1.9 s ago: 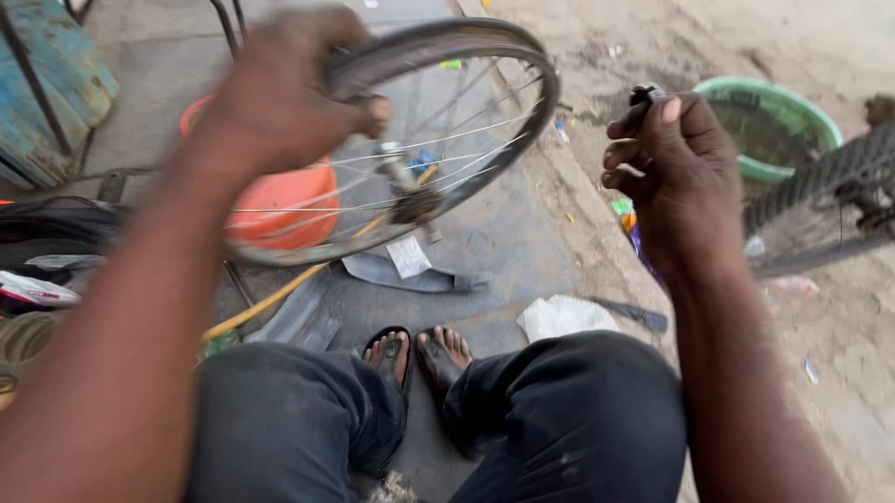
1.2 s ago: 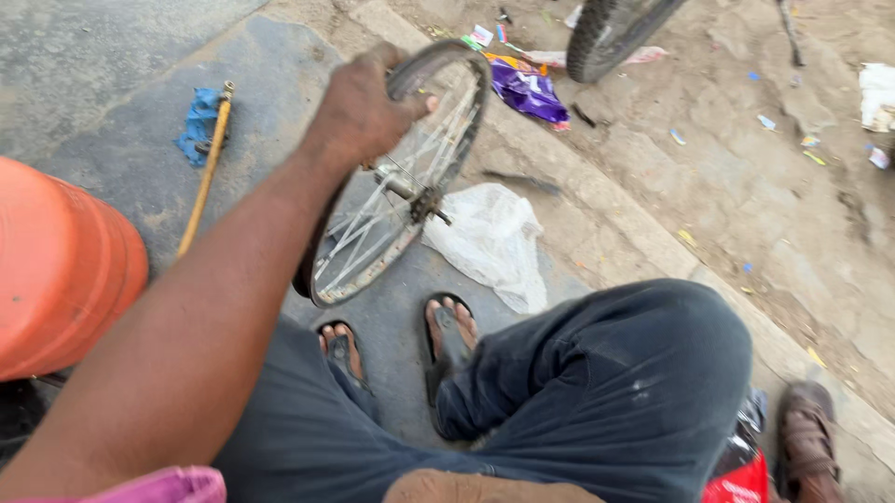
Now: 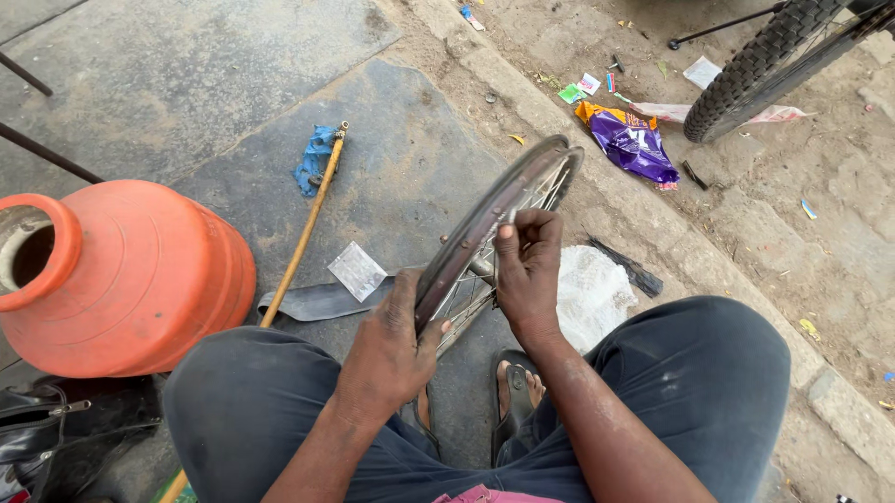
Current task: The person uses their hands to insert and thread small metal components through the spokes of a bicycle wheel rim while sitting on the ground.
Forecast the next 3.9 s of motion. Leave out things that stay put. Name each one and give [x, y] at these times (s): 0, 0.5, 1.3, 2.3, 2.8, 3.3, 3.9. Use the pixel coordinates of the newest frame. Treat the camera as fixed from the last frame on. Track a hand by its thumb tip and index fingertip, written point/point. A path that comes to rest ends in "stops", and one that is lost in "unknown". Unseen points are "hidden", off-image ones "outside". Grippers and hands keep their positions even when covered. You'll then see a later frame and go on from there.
spoked bicycle wheel rim: [489, 254] [493, 251] [449, 261] [437, 288] [449, 281] stops
round metal spoke wrench: [509, 221] [487, 241] [570, 209] [425, 303] [429, 297] [403, 299] [404, 297]
left hand: [446, 321]/[429, 277] [425, 304]/[411, 249] [464, 301]/[399, 184] [381, 282]/[396, 279] [378, 287]/[383, 268] stops
right hand: [502, 224]/[508, 226] [494, 248]/[501, 219] [562, 216]/[562, 210] [417, 322]/[427, 279] [411, 316]/[433, 280] [423, 284]/[397, 289] [417, 288]/[391, 297]

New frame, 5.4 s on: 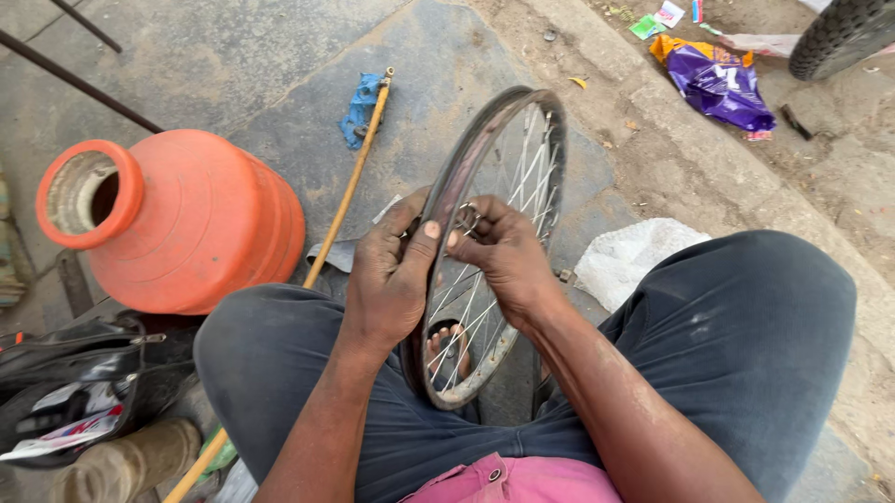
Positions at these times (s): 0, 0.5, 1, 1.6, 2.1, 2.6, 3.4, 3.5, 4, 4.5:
spoked bicycle wheel rim: [487, 247] [488, 246] [488, 234] [484, 228] [484, 232] [493, 238] [483, 238] [484, 239] [490, 231] [486, 232]
round metal spoke wrench: [464, 219] [448, 220] [436, 245] [430, 241] [432, 245] [441, 247] [449, 262] [448, 265] [440, 271] [437, 268]
left hand: [431, 225]/[445, 190] [417, 227]/[418, 195] [410, 219]/[413, 191] [407, 218]/[411, 190] [411, 219]/[417, 188] [412, 220]/[416, 191] [417, 209]/[413, 176] [419, 207]/[412, 177] [426, 207]/[427, 177] [418, 202]/[417, 175]
right hand: [445, 241]/[454, 230] [460, 203]/[454, 214] [432, 263]/[437, 228] [441, 241]/[429, 235] [438, 258]/[434, 230] [423, 253]/[457, 247] [451, 264]/[452, 240] [452, 278]/[449, 250] [441, 269]/[436, 268] [419, 288]/[444, 255]

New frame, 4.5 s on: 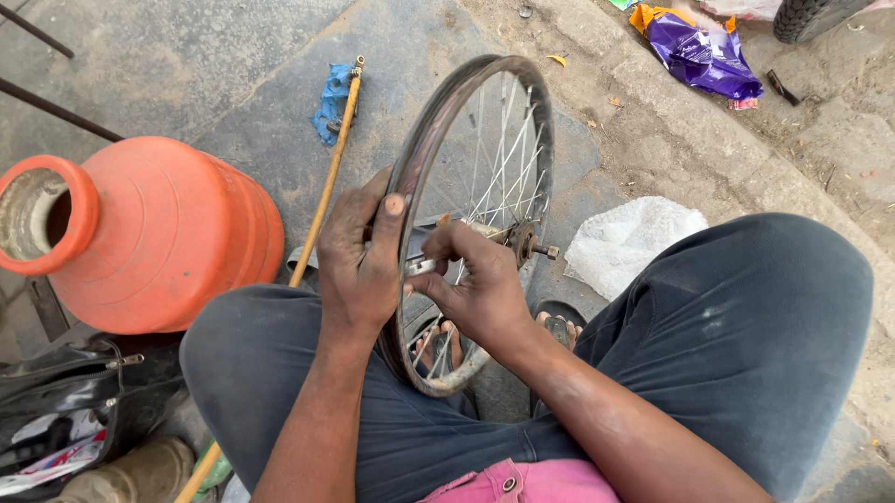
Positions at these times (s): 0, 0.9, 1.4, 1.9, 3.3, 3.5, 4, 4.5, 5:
spoked bicycle wheel rim: [468, 225] [473, 246] [471, 250] [470, 244] [472, 238] [469, 242] [465, 240] stops
round metal spoke wrench: [421, 265] [456, 203] [445, 210] [444, 208] [412, 238] [416, 247] [422, 251] [429, 247] [419, 244]
left hand: [395, 198]/[393, 169] [418, 227]/[426, 208] [408, 225]/[415, 201] [404, 223]/[408, 199] [390, 224]/[399, 203] [399, 226]/[404, 206] [395, 230]/[401, 207] [400, 228]/[402, 206] [391, 225]/[395, 205]
right hand: [403, 288]/[427, 252] [429, 226]/[440, 207] [437, 217]/[457, 212] [428, 235]/[456, 213] [424, 232]/[395, 247] [421, 256]/[396, 250] [400, 260]/[412, 233] [410, 260]/[391, 245] [405, 256]/[414, 240]

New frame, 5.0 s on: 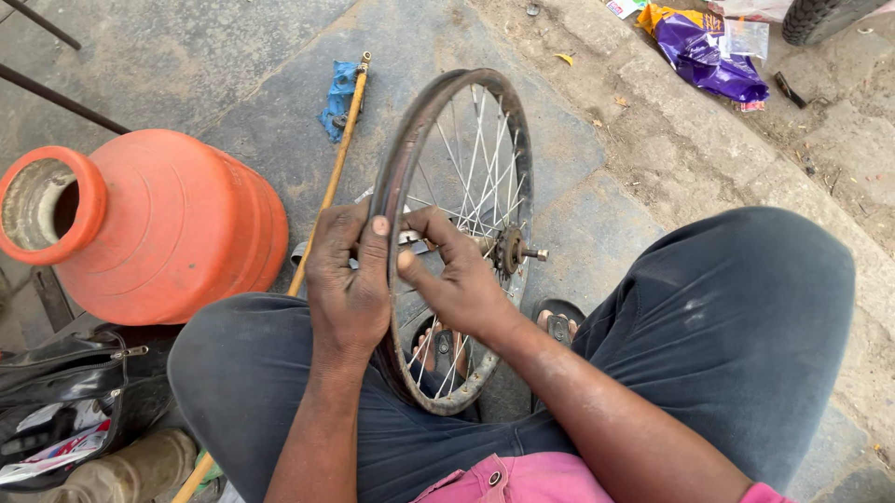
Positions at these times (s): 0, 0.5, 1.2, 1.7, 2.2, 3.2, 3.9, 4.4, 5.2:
spoked bicycle wheel rim: [452, 240] [465, 233] [459, 226] [458, 223] [462, 221] [462, 228] [453, 239] stops
round metal spoke wrench: [411, 239] [442, 204] [420, 250] [422, 251] [419, 257] [437, 248] [418, 248] [405, 239] [392, 244]
left hand: [381, 220]/[387, 200] [394, 217]/[411, 188] [389, 240]/[393, 199] [385, 236]/[390, 203] [385, 237]/[396, 207] [401, 264]/[405, 228] [368, 215]/[370, 183] [368, 219]/[370, 188] [367, 224]/[374, 194]
right hand: [397, 250]/[407, 235] [441, 223]/[443, 226] [433, 232]/[403, 247] [405, 276]/[419, 257] [431, 263]/[409, 261] [423, 271]/[440, 222] [422, 251]/[412, 225] [407, 253]/[396, 214] [393, 250]/[380, 237]

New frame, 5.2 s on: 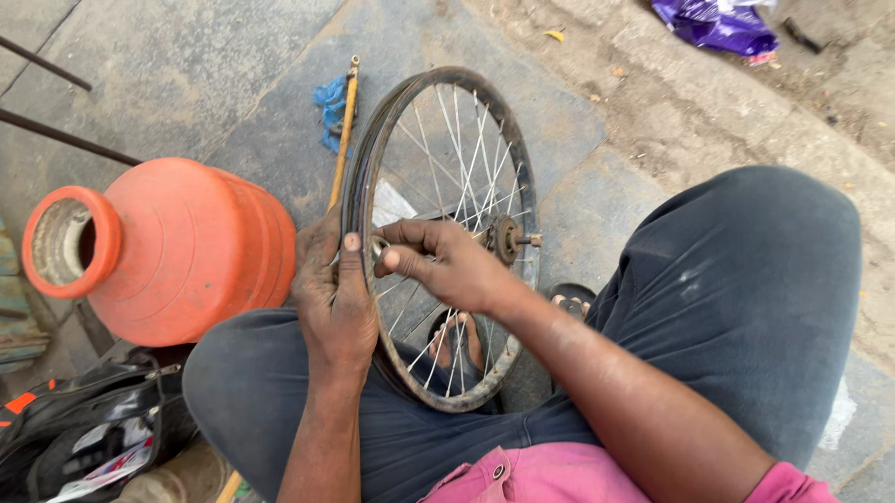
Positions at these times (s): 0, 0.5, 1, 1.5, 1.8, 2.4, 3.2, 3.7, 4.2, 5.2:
spoked bicycle wheel rim: [442, 239] [443, 243] [450, 238] [440, 254] [439, 262] [430, 257] [432, 250] [418, 261] [442, 238] [444, 230]
round metal spoke wrench: [380, 253] [387, 257] [409, 254] [433, 241] [439, 243] [438, 235] [438, 230] [435, 228] [423, 230] [405, 259]
left hand: [350, 237]/[356, 206] [359, 241]/[371, 224] [376, 236]/[376, 199] [381, 265]/[404, 232] [373, 258]/[403, 227] [378, 246]/[400, 216] [383, 230]/[399, 191] [365, 236]/[388, 192] [378, 240]/[373, 205] [371, 240]/[367, 206]
right hand: [380, 259]/[370, 247] [395, 266]/[373, 245] [395, 254]/[419, 253] [429, 246]/[407, 239] [426, 257]/[412, 245] [419, 237]/[443, 238] [432, 236]/[441, 231] [417, 244]/[462, 222] [428, 224]/[427, 205] [413, 246]/[398, 249]

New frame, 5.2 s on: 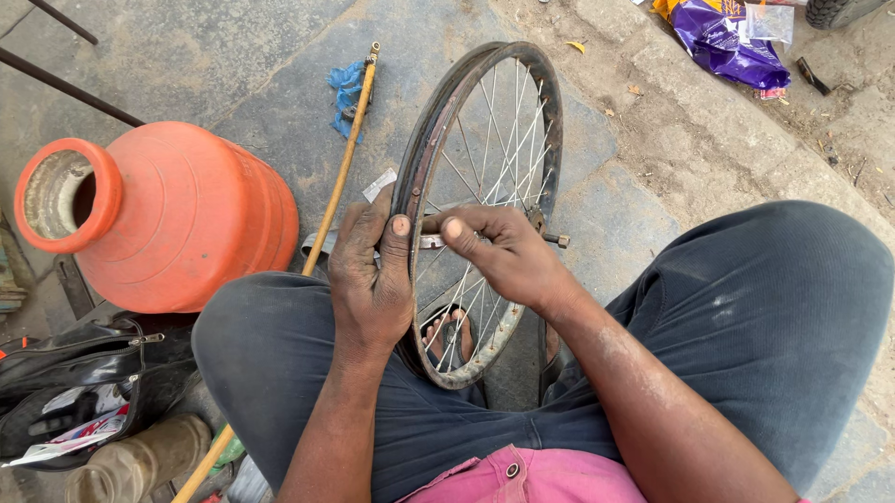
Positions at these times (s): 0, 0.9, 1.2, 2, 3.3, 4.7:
spoked bicycle wheel rim: [477, 215] [496, 232] [496, 234] [484, 234] stops
round metal spoke wrench: [432, 240] [494, 184] [491, 171] [462, 169] [432, 201] [438, 197]
left hand: [403, 217]/[401, 182] [438, 234]/[450, 212] [433, 222]/[444, 202] [419, 210]/[432, 185] [405, 213]/[400, 169] [409, 216]/[405, 174]
right hand: [446, 227]/[423, 230] [501, 186]/[478, 181] [468, 184]/[474, 185] [452, 188]/[465, 180] [437, 211]/[417, 203] [434, 194]/[428, 204]

